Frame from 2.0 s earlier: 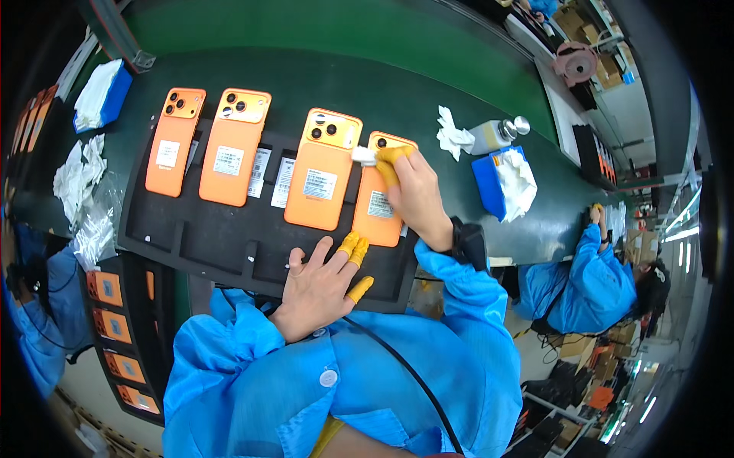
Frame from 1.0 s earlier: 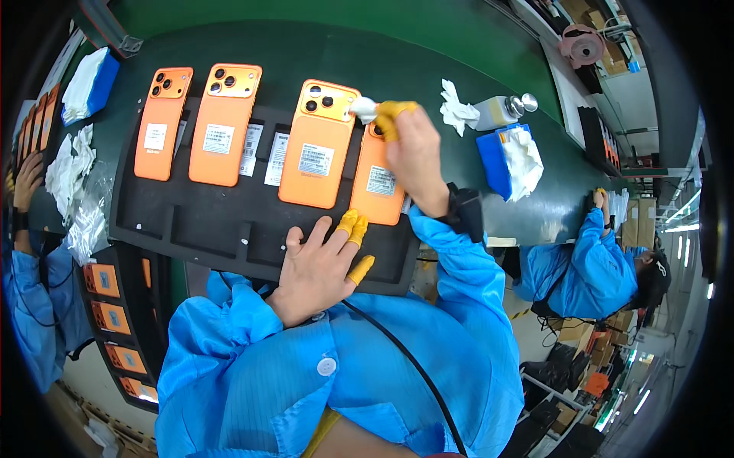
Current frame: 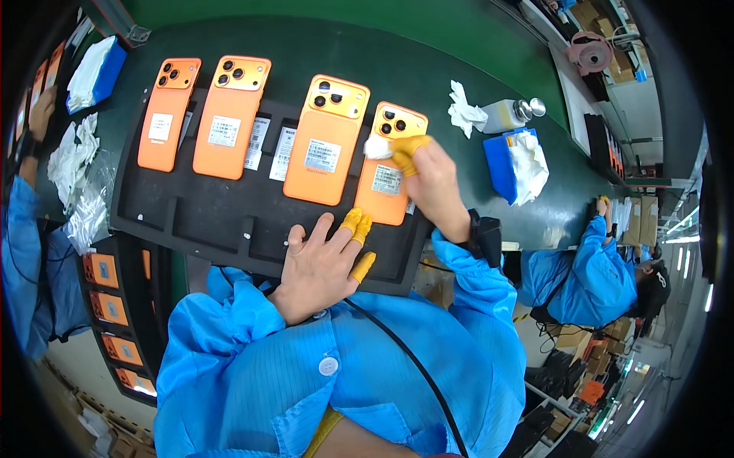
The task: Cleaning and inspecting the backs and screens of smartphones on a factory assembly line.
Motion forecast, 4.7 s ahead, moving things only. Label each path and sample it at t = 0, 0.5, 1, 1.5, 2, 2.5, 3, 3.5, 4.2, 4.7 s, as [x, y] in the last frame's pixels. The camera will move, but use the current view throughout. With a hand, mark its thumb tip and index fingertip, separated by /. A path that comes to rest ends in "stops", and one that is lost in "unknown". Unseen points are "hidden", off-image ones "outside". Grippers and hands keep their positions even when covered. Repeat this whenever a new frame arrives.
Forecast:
small folded white wipe: [377, 148] [365, 207] [352, 144] [364, 189] [317, 68] [309, 109] [338, 63] [311, 93] [337, 83] [326, 99]
left hand: [359, 260]/[353, 235] [358, 260]/[348, 243] [357, 254]/[348, 239] [304, 231]/[297, 214] [312, 231]/[303, 222] [317, 232]/[310, 220] stops
right hand: [401, 153]/[400, 142] [386, 222]/[382, 210] [390, 156]/[381, 143] [398, 189]/[389, 178] [348, 81]/[338, 67] [346, 123]/[335, 106] [357, 82]/[356, 71] [342, 114]/[336, 98] [356, 103]/[353, 92] [349, 109]/[352, 100]

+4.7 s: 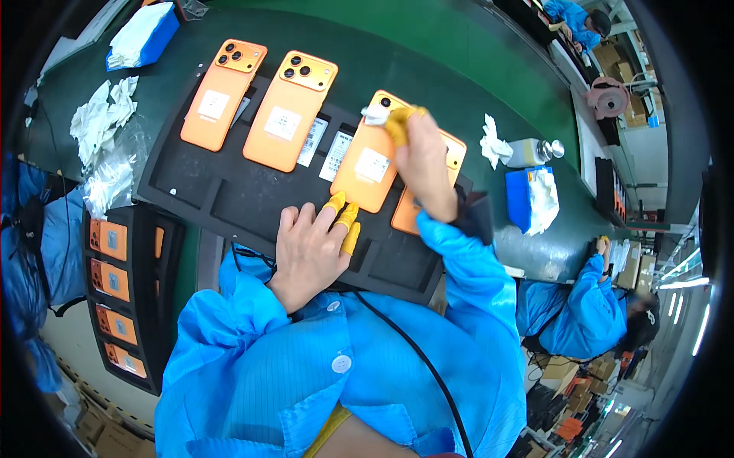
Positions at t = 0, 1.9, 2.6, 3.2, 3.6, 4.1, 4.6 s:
small folded white wipe: [375, 114] [320, 194] [369, 171] [279, 107] [282, 115] [283, 77] [284, 96]
black tray of four orange phones: [314, 184] [314, 184] [305, 185] [329, 193] [323, 199] stops
left hand: [348, 235]/[343, 221] [342, 236]/[337, 226] [302, 254]/[299, 235] [313, 243]/[301, 225] [315, 243]/[302, 224] [312, 240]/[301, 221] [309, 239]/[298, 220]
right hand: [394, 128]/[399, 120] [356, 183]/[351, 176] [384, 186]/[384, 174] [303, 111]/[301, 100] [305, 122]/[305, 114] [303, 86]/[303, 77] [313, 108]/[308, 102]

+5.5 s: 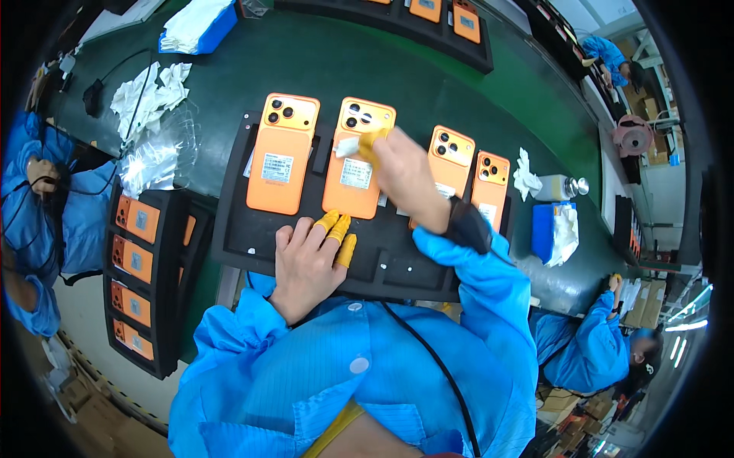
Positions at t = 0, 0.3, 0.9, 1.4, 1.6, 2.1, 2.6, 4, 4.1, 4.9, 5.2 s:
small folded white wipe: [347, 147] [337, 106] [359, 132] [343, 110] [318, 165] [333, 190] [276, 103] [284, 121] [285, 116] [250, 127] [288, 99]
left hand: [344, 244]/[338, 227] [344, 242]/[338, 226] [344, 241]/[338, 226] [345, 241]/[339, 224] [346, 243]/[339, 234] [293, 231]/[289, 213] [297, 231]/[287, 220] stops
right hand: [377, 156]/[372, 146] [368, 117]/[364, 108] [378, 143]/[381, 135] [370, 119]/[365, 107] [347, 174]/[341, 164] [369, 192]/[361, 178] [298, 102]/[293, 93] [306, 121]/[301, 111] [306, 117]/[302, 106] [278, 126]/[270, 120] [300, 106]/[303, 98]

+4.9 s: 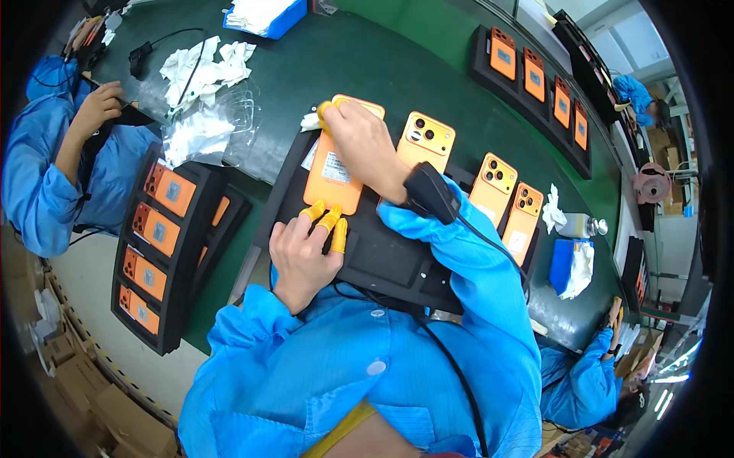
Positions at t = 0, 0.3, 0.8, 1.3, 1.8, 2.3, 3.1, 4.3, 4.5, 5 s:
small folded white wipe: [311, 120] [352, 101] [360, 92] [338, 118] [320, 127] [302, 145] [336, 150] [547, 261] [543, 273] [543, 273]
left hand: [334, 228]/[330, 219] [336, 229]/[332, 218] [337, 229]/[331, 219] [336, 227]/[331, 216] [336, 227]/[331, 217] [338, 227]/[332, 219] [337, 228]/[327, 225] [309, 221]/[307, 213] [312, 220]/[312, 210] [395, 296]/[408, 281]
right hand: [339, 125]/[333, 117] [364, 110]/[368, 103] [377, 110]/[377, 99] [362, 136]/[359, 127] [344, 136]/[342, 128] [330, 150]/[324, 141] [360, 161]/[353, 150] [539, 271]/[546, 267] [570, 272]/[575, 277] [576, 266]/[582, 265]

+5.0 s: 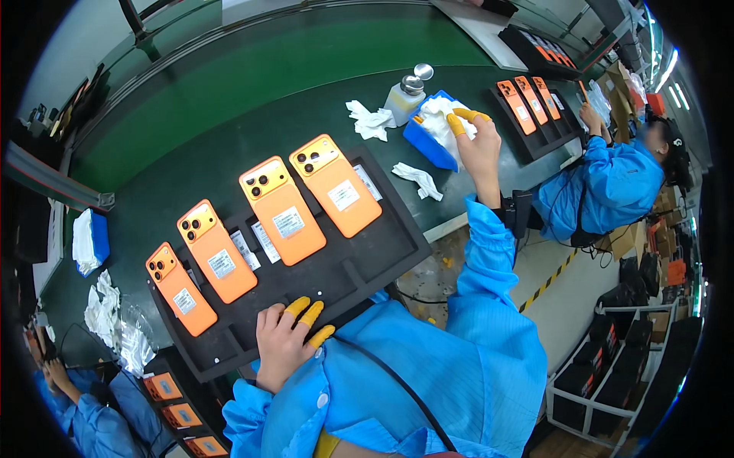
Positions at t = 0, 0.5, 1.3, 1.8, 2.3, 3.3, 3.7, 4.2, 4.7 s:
white cleaning cloth: [445, 119] [367, 205] [305, 296] [334, 259] [423, 75] [321, 186] [321, 188] [322, 183] [319, 181]
left hand: [319, 328]/[311, 313] [314, 338]/[305, 317] [301, 294]/[297, 282] [348, 317]/[334, 295] [335, 349]/[325, 330] [342, 300]/[342, 285] stops
right hand: [452, 123]/[459, 115] [410, 181]/[395, 179] [326, 278]/[317, 271] [347, 239]/[335, 237] [443, 93]/[432, 80] [350, 210]/[331, 196] [349, 209]/[330, 195] [346, 203]/[328, 187] [342, 197]/[326, 185]

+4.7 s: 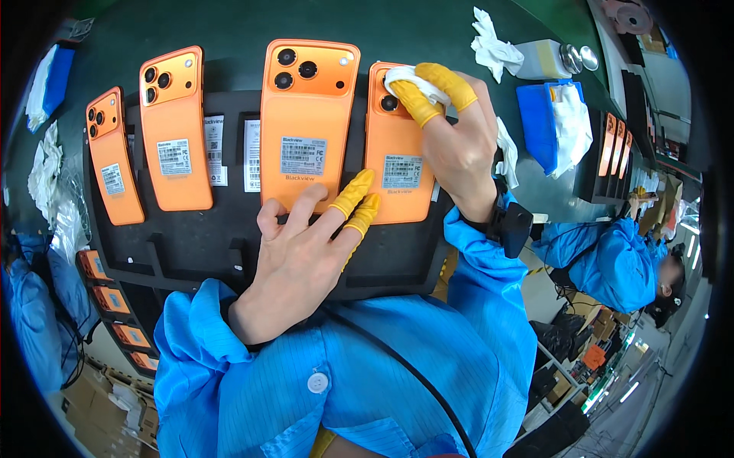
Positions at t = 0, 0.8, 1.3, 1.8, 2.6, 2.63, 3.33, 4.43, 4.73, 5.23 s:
white cleaning cloth: [411, 81] [412, 80] [408, 80] [405, 81] [411, 107] [413, 109] [412, 97] [410, 110] [433, 93] [426, 92]
right hand: [414, 113]/[406, 88] [418, 108]/[407, 85] [414, 111]/[403, 89] [413, 113]/[402, 91] [414, 129]/[405, 109] [415, 132]/[406, 112] [419, 127]/[410, 106] [416, 135]/[404, 116] [436, 120]/[429, 97] [433, 122]/[423, 97]

